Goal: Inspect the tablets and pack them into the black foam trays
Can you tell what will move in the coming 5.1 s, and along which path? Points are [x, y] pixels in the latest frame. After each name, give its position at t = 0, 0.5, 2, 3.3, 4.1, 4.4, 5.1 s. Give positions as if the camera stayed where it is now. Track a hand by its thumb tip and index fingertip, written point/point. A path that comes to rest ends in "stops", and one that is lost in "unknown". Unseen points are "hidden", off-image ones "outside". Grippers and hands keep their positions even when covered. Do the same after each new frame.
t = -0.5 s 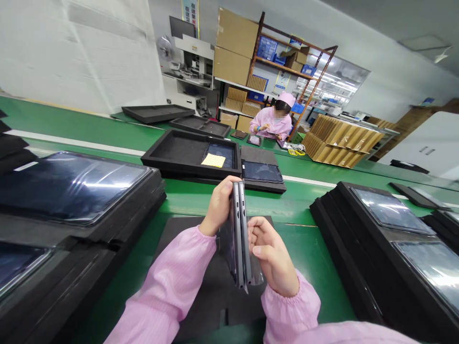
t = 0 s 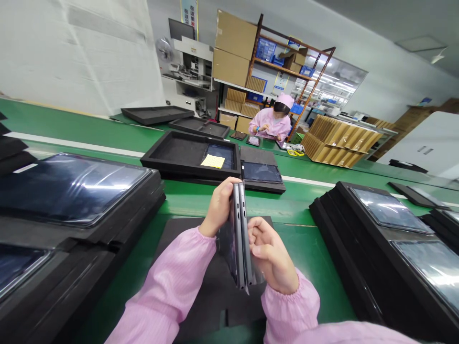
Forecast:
grey tablet in clear protective film: [235, 236] [233, 233] [239, 241] [236, 237] [245, 222] [246, 222] [250, 226]
grey tablet in clear protective film: [245, 236] [241, 234] [248, 242] [246, 235] [257, 215] [260, 215] [261, 221]
left hand: [233, 180]/[239, 191] [231, 176]/[236, 189] [236, 185]/[240, 195] [235, 179]/[239, 191] [235, 177]/[238, 181] [236, 180]/[239, 181] [239, 182]/[241, 186]
right hand: [251, 254]/[250, 230] [297, 227]/[281, 219] [301, 213]/[272, 199] [249, 239]/[249, 207] [262, 216]/[255, 204] [270, 222]/[256, 209] [271, 238]/[257, 212]

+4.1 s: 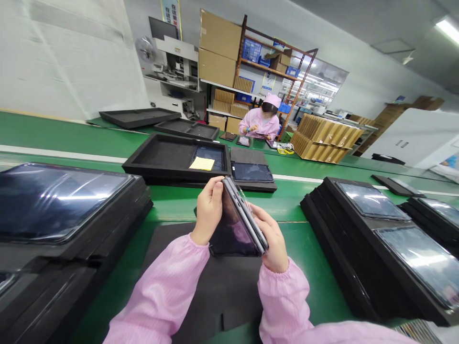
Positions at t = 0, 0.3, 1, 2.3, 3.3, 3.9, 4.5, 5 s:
grey tablet in clear protective film: [235, 224] [236, 223] [240, 227] [238, 253] [240, 266] [239, 266] [244, 265] [248, 240]
grey tablet in clear protective film: [246, 216] [249, 216] [251, 221] [252, 254] [251, 267] [249, 268] [257, 267] [257, 237]
left hand: [221, 179]/[227, 182] [224, 181]/[227, 183] [226, 184]/[230, 187] [238, 199]/[244, 204] [243, 210]/[249, 214] [243, 211]/[248, 219] [249, 212]/[252, 217] [221, 184]/[224, 186]
right hand: [252, 216]/[244, 205] [259, 222]/[245, 209] [260, 237]/[246, 213] [253, 243]/[250, 212] [235, 277]/[248, 213] [230, 285]/[249, 215] [246, 271]/[252, 212] [263, 233]/[266, 242]

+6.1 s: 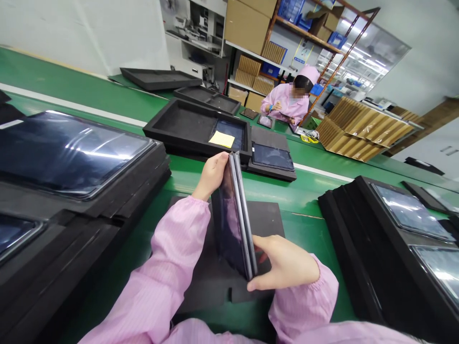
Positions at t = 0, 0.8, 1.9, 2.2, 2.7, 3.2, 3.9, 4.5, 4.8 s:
grey tablet in clear protective film: [232, 218] [238, 221] [235, 221] [236, 227] [243, 240] [249, 250] [252, 261] [254, 257] [256, 258]
grey tablet in clear protective film: [245, 215] [250, 218] [247, 219] [249, 226] [258, 241] [264, 251] [267, 263] [271, 259] [277, 261]
left hand: [229, 149]/[228, 166] [237, 151]/[232, 168] [236, 152]/[233, 169] [238, 154]/[239, 170] [255, 170]/[254, 180] [265, 186]/[259, 190] [274, 203]/[263, 201] [274, 198]/[266, 197] [278, 192]/[274, 195]
right hand: [249, 294]/[241, 259] [258, 294]/[251, 261] [258, 292]/[233, 254] [255, 307]/[235, 262] [246, 294]/[256, 277] [253, 261]/[259, 259] [246, 269]/[263, 264] [264, 240]/[276, 260] [262, 229]/[270, 245]

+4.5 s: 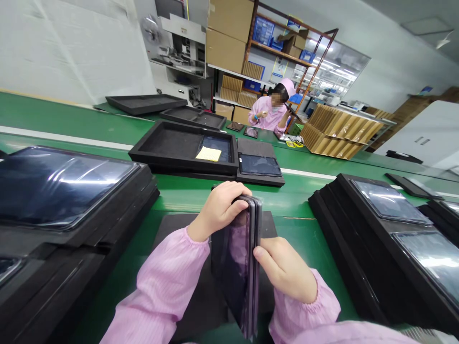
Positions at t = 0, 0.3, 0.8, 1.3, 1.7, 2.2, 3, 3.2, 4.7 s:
grey tablet in clear protective film: [238, 265] [240, 265] [234, 228] [236, 232] [239, 231] [240, 227] [244, 226] [244, 227] [244, 238]
grey tablet in clear protective film: [255, 265] [260, 266] [245, 224] [252, 228] [256, 228] [259, 223] [263, 222] [264, 223] [262, 235]
left hand: [247, 205]/[248, 205] [252, 199]/[255, 202] [220, 167]/[217, 194] [229, 170]/[222, 195] [232, 172]/[224, 196] [235, 174]/[226, 196] [233, 177]/[225, 197] [234, 180]/[227, 199] [239, 179]/[228, 201]
right hand: [249, 247]/[263, 265] [246, 236]/[255, 251] [231, 258]/[238, 254] [230, 275]/[249, 271] [230, 276]/[259, 277] [238, 275]/[264, 271] [268, 221]/[244, 223] [271, 225]/[248, 234] [262, 239]/[253, 253]

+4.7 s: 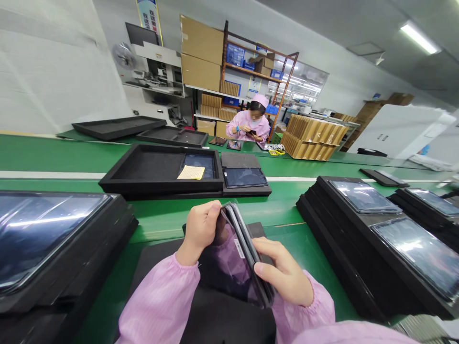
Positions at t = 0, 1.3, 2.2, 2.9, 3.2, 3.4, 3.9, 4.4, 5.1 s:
grey tablet in clear protective film: [231, 260] [216, 291] [226, 280] [203, 260] [197, 258] [199, 256] [201, 262] [210, 290] [228, 296]
grey tablet in clear protective film: [250, 252] [231, 288] [244, 277] [213, 254] [205, 252] [207, 250] [211, 256] [221, 286] [240, 294]
left hand: [220, 198]/[213, 221] [209, 231]/[214, 241] [223, 200]/[236, 209] [187, 187]/[192, 197] [182, 185]/[188, 195] [183, 184]/[190, 193] [171, 187]/[202, 187] [209, 213]/[226, 214] [233, 264]/[249, 225]
right hand: [248, 258]/[242, 274] [219, 295]/[220, 285] [226, 277]/[226, 269] [220, 317]/[212, 269] [217, 320]/[212, 292] [218, 324]/[211, 297] [229, 342]/[225, 308] [216, 301]/[214, 251] [241, 253]/[224, 238]

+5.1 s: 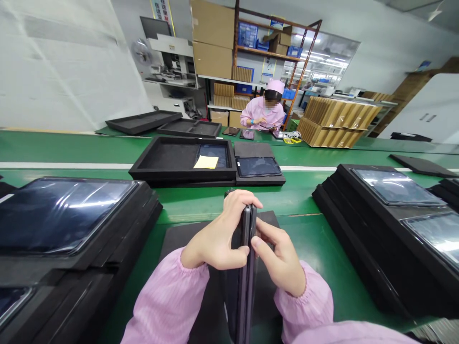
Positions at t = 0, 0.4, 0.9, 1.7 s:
grey tablet in clear protective film: [239, 275] [242, 276] [246, 280] [203, 269]
grey tablet in clear protective film: [250, 275] [252, 276] [259, 280] [213, 265]
left hand: [244, 247]/[259, 211] [248, 239]/[262, 214] [257, 236]/[269, 224] unknown
right hand: [251, 238]/[236, 223] [251, 236]/[235, 225] [259, 234]/[263, 256] [233, 237]/[224, 248]

